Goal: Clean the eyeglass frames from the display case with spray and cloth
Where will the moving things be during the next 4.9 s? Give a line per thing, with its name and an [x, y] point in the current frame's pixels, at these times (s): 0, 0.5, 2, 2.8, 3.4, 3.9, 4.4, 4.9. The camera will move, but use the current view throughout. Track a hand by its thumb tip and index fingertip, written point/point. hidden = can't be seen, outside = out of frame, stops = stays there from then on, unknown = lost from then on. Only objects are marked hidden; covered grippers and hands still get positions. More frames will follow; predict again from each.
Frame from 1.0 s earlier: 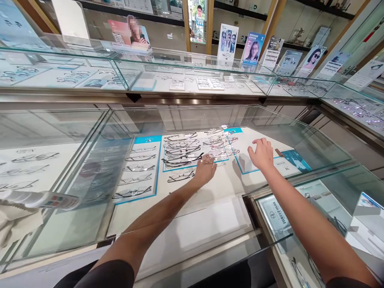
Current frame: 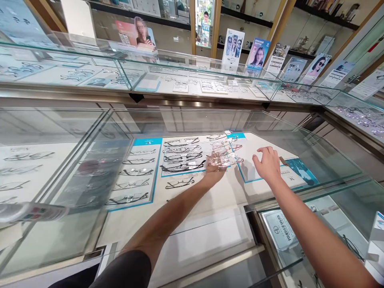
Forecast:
thin dark-rimmed eyeglasses: hidden [223, 207] [185, 132] [180, 139] stops
dark round-rimmed eyeglasses: [177, 204] [177, 204] [177, 204] [177, 204] [177, 204] [177, 204] [172, 197] outside
right hand: [256, 155]/[257, 152] [256, 154]/[258, 151] [256, 153]/[257, 151] [245, 183]/[238, 180] [184, 213]/[183, 201] [186, 199]/[184, 194] [179, 200]/[181, 192] [159, 287]/[156, 282]

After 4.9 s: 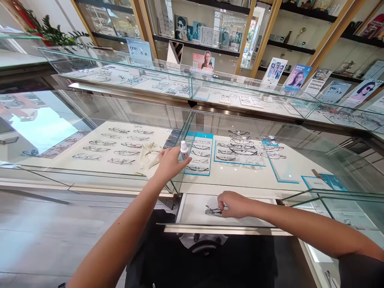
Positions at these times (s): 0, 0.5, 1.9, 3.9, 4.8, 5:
small white spray bottle: [184, 150] [157, 149] [154, 149] stops
dark round-rimmed eyeglasses: [215, 211] [208, 166] [209, 144] stops
black-framed eyeglasses: hidden hidden hidden hidden [202, 218] [217, 140]
left hand: [189, 158]/[185, 154] [165, 154]/[160, 157] [162, 154]/[158, 159] stops
right hand: [224, 215]/[223, 211] [220, 169]/[219, 170] [215, 148]/[213, 149] unknown

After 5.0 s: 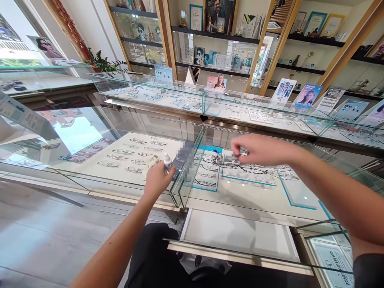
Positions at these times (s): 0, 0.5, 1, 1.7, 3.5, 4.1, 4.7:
black-framed eyeglasses: [229, 158] [218, 146] [218, 148] [222, 147] stops
slim black eyeglasses: hidden hidden hidden hidden hidden [198, 235] [221, 139]
right hand: [241, 161]/[239, 159] [224, 148]/[221, 148] [222, 151]/[222, 150] [193, 213]/[198, 215] unknown

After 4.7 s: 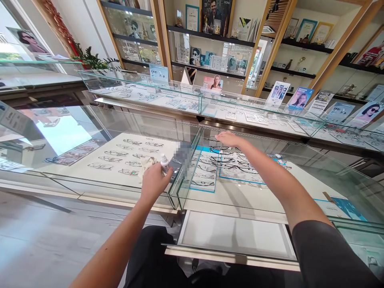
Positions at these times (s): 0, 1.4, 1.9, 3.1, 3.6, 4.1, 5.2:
clear-framed eyeglasses with tag: hidden hidden hidden [274, 161] [274, 161] [274, 161] [262, 125]
glass display case door: [234, 258] [233, 256] [231, 242] hidden hidden [228, 220] [228, 220]
left hand: [171, 168]/[165, 173] [170, 167]/[165, 170] [172, 168]/[160, 158] unknown
right hand: [214, 136]/[215, 140] [219, 265]/[221, 261] [252, 242]/[254, 212] unknown

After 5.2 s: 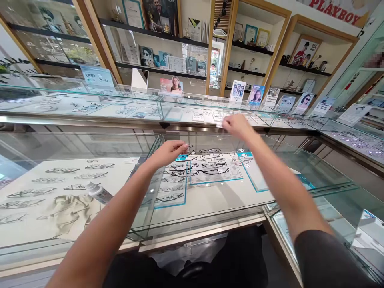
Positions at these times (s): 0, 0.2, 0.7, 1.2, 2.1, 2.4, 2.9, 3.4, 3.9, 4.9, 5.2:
small white spray bottle: [100, 193] [100, 193] [100, 193] [100, 193] [100, 193] [100, 193] [100, 193] [100, 193] [100, 193] [160, 146] [163, 148]
clear-framed eyeglasses with tag: [223, 125] [196, 141] [194, 152] [192, 151] [195, 155] [195, 152] [200, 145] [205, 144] [222, 137] [214, 140] [207, 144]
left hand: [190, 146]/[185, 154] [185, 145]/[186, 149] [188, 152]/[190, 154] [188, 153]/[187, 152] [177, 147]/[177, 149] [173, 146]/[174, 147] [188, 154]/[191, 150] [189, 154]/[188, 155] [169, 161]/[170, 152] [145, 129]/[164, 149] [156, 135]/[168, 153]
right hand: [226, 123]/[228, 131] [200, 142]/[195, 145] [196, 152]/[188, 152] [191, 154]/[188, 154] [195, 153]/[197, 155] [198, 154]/[200, 156] [200, 143]/[202, 147] [201, 142]/[203, 145] [214, 137]/[215, 138] [212, 139]/[213, 140] [203, 143]/[205, 146]

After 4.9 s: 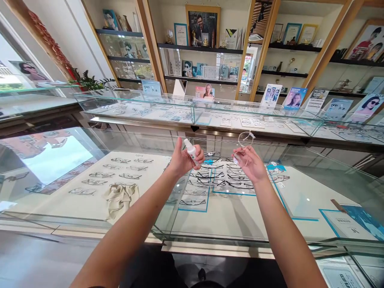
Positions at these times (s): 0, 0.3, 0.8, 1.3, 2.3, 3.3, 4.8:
small white spray bottle: [192, 153] [195, 155] [201, 160] [202, 159] [210, 165] [166, 151] [167, 153]
clear-framed eyeglasses with tag: [244, 148] [234, 150] [224, 155] [217, 157] [224, 154] [228, 154] [229, 156]
left hand: [181, 136]/[195, 156] [189, 140]/[198, 159] [197, 148]/[205, 164] [204, 152]/[206, 164] [216, 162]/[212, 171] [173, 153]/[170, 150] [109, 203]/[99, 200]
right hand: [245, 150]/[245, 151] [235, 153]/[236, 156] [224, 159]/[226, 162] [220, 161]/[221, 165] [225, 156]/[226, 160] [229, 155]/[231, 158] [231, 158]/[232, 159]

